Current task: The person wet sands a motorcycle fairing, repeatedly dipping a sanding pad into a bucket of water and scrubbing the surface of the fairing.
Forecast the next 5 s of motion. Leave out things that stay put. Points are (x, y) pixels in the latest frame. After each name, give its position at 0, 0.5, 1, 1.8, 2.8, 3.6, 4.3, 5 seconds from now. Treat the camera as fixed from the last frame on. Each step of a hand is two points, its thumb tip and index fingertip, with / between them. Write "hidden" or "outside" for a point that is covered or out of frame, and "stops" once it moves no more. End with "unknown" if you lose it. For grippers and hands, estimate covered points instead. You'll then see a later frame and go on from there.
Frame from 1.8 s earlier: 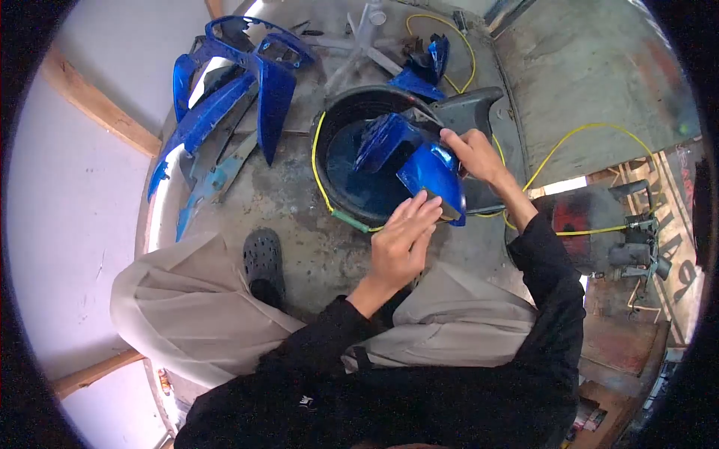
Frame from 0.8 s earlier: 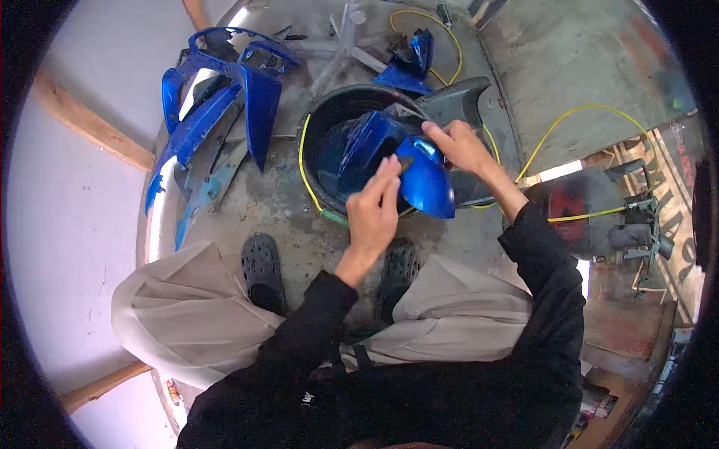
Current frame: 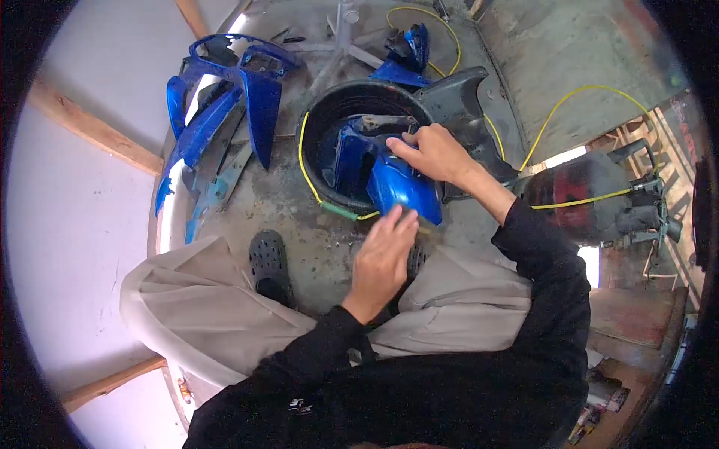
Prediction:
olive-brown sanding pad: (404, 172) (409, 184) (409, 207) (413, 218) (408, 191) (424, 219) (415, 219) (422, 218)
left hand: (407, 238)/(416, 218) (396, 195)/(403, 180) (395, 219)/(405, 205) (406, 238)/(418, 228) (393, 201)/(401, 192) (408, 226)/(418, 211) (407, 239)/(416, 225) (408, 236)/(421, 222)

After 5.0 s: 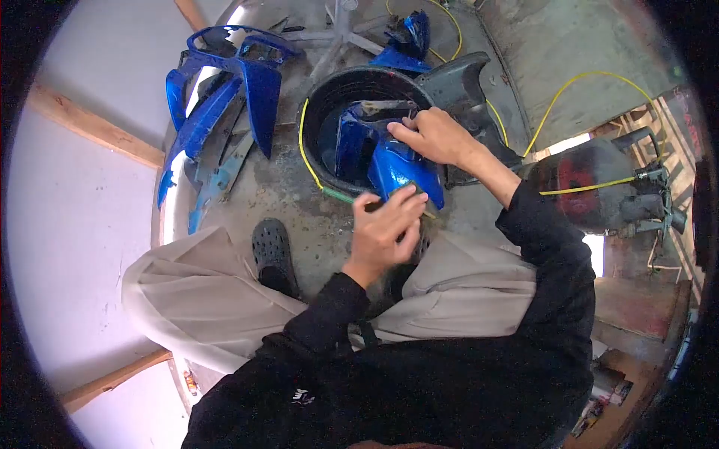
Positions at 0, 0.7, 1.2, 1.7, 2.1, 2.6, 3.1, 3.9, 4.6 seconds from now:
blue motorcycle front fender: (390, 153) (389, 153) (390, 154) (391, 146) (399, 126) (405, 117) stops
olive-brown sanding pad: (424, 202) (422, 201) (420, 200) (409, 171) (327, 119) hidden hidden (361, 165) (346, 156)
left hand: (410, 220)/(423, 205) (411, 213)/(424, 198) (413, 226)/(428, 212) (390, 172)/(400, 165) (311, 111)/(317, 113) (335, 135)/(336, 134) (342, 139)/(339, 138) (359, 176)/(360, 167) (350, 148)/(356, 148)
right hand: (391, 129)/(415, 136) (391, 130)/(418, 141) (390, 132)/(417, 142) (394, 125)/(416, 133) (416, 95)/(442, 114) (423, 86)/(446, 119) (423, 88)/(445, 119) (421, 86)/(446, 118) (420, 92)/(445, 121)

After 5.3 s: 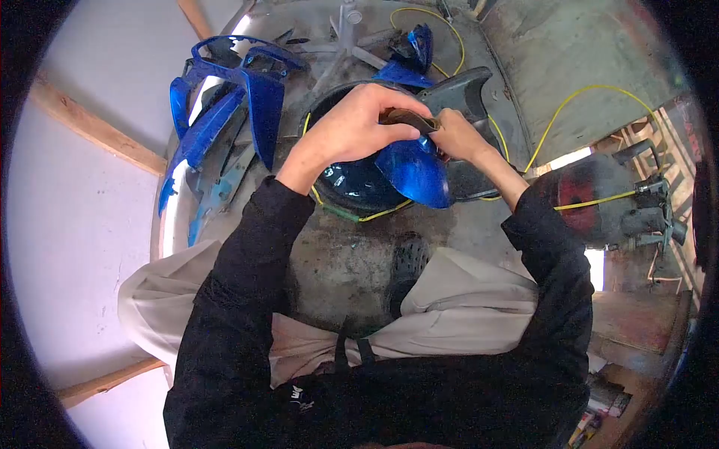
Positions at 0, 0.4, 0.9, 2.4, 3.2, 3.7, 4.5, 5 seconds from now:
blue motorcycle front fender: (404, 155) (407, 157) (407, 143) (404, 141) (403, 135) (405, 133) (411, 142) (405, 149)
olive-brown sanding pad: (409, 119) (431, 129) (379, 154) (415, 119) (359, 167) (364, 158) (373, 142) (428, 128)
left hand: (413, 133)/(426, 115) (427, 135)/(442, 121) (372, 160)/(383, 151) (419, 109)/(427, 114) (350, 162)/(359, 163) (361, 175)/(360, 172) (383, 129)/(390, 133) (442, 117)/(445, 120)
right hand: (415, 118)/(437, 135) (423, 133)/(436, 135) (421, 108)/(442, 140) (425, 107)/(446, 131) (425, 103)/(441, 132) (425, 104)/(445, 135) (424, 103)/(443, 133) (426, 111)/(436, 127)

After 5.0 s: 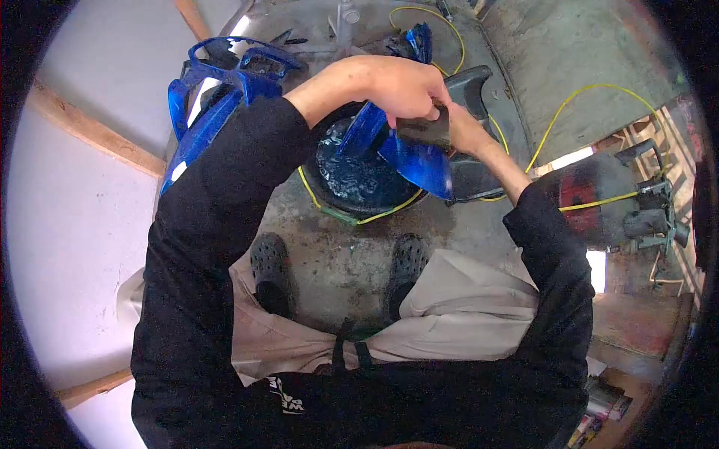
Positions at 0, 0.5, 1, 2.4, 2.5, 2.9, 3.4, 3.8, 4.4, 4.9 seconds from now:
blue motorcycle front fender: (403, 150) (415, 169) (405, 149) (386, 167) stops
olive-brown sanding pad: (425, 129) (427, 150) (413, 129) (380, 181) (380, 193) (378, 195) (379, 191) (376, 212) (341, 187) (359, 180)
left hand: (439, 118)/(442, 120) (417, 152)/(426, 142) (391, 140)/(408, 124) (380, 202)/(376, 178) (389, 226)/(385, 200) (382, 211)/(373, 176) (373, 183)/(381, 169) (371, 216)/(378, 198) (341, 191)/(344, 173) (357, 186)/(357, 165)
right hand: (424, 111)/(435, 127) (422, 106)/(439, 133) (421, 109)/(441, 134) (391, 140)/(418, 154) (390, 140)/(417, 153) (394, 137)/(423, 152) (392, 137)/(422, 154) (390, 139)/(420, 154) (392, 135)/(416, 148) (391, 140)/(421, 154)

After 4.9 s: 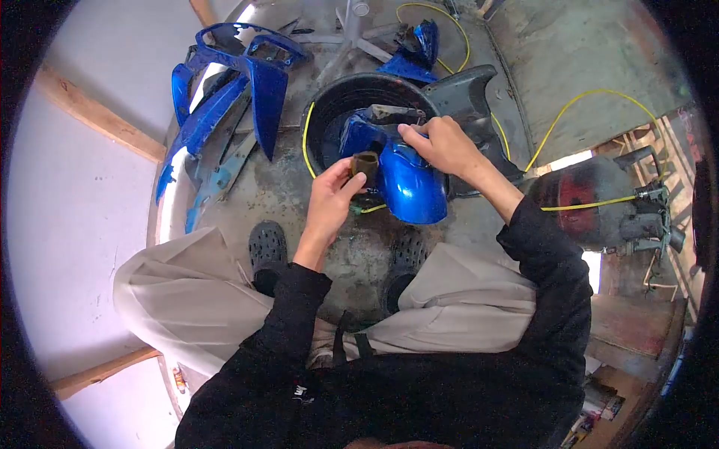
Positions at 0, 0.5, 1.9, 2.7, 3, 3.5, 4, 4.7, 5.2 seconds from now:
blue motorcycle front fender: (398, 158) (399, 163) (410, 174) (396, 163) (399, 158) (397, 163) (407, 166) (404, 167) (398, 159)
olive-brown sanding pad: (365, 168) (369, 151) (399, 162) (398, 196) (398, 179) (394, 204) (385, 163) (381, 163) (388, 181)
left hand: (364, 174)/(364, 154) (365, 165)/(369, 153) (390, 184)/(397, 161) (389, 218)/(399, 196) (391, 201)/(402, 180) (387, 226)/(398, 204) (384, 188)/(394, 168) (382, 186)/(390, 164) (386, 204)/(394, 180)

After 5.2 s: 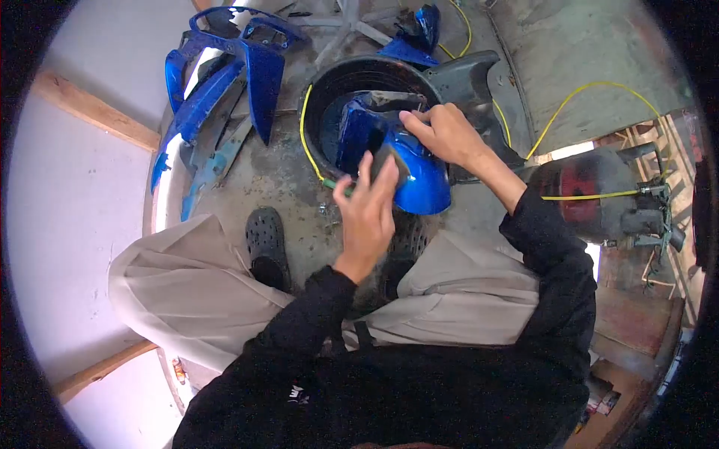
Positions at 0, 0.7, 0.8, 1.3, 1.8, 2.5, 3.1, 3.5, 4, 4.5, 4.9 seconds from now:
blue motorcycle front fender: (400, 143) (403, 143) (397, 147) (398, 147) (414, 154) (397, 146) (398, 142) (399, 141) (397, 147) (404, 125) (407, 121)
olive-brown sanding pad: (390, 166) (390, 159) (400, 193) (399, 191) (392, 150) (399, 182) (400, 172) (396, 168) (403, 198) (367, 135) (389, 129)
left hand: (387, 189)/(395, 165) (390, 186)/(401, 162) (393, 215)/(407, 192) (391, 215)/(402, 194) (390, 172)/(400, 149) (391, 204)/(403, 182) (396, 196)/(406, 171) (393, 192)/(403, 170) (394, 209)/(406, 188) (356, 137)/(361, 126) (383, 147)/(388, 129)
right hand: (402, 116)/(425, 132) (402, 118)/(427, 134) (401, 117)/(426, 133) (401, 120)/(426, 135) (401, 117)/(427, 134) (401, 117)/(424, 130) (403, 116)/(423, 129) (402, 118)/(421, 128) (402, 116)/(423, 126) (423, 93)/(446, 124) (430, 88)/(449, 120)

